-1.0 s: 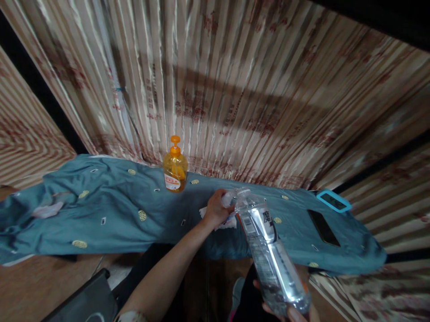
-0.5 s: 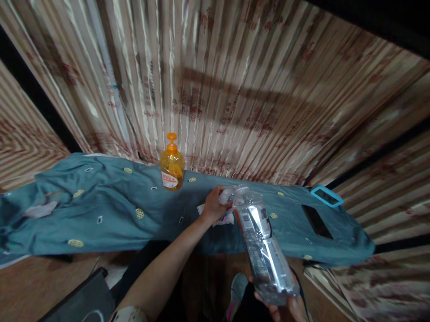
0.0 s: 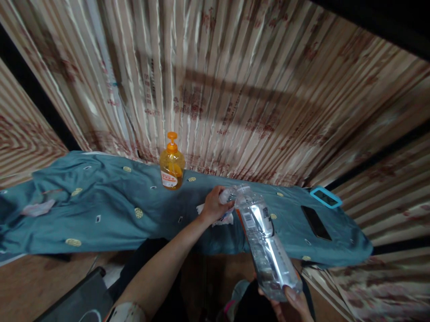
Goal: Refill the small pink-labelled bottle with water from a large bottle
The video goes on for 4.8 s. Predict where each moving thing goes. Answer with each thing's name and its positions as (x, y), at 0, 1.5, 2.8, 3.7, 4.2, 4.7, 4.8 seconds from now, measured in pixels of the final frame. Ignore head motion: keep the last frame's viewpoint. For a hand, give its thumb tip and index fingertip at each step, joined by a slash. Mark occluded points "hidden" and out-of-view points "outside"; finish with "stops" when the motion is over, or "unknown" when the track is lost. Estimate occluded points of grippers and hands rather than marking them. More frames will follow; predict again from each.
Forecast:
right hand: (291, 284)/(280, 260) (290, 289)/(288, 263) (288, 288)/(287, 264) (287, 289)/(286, 266) (290, 291)/(286, 265) stops

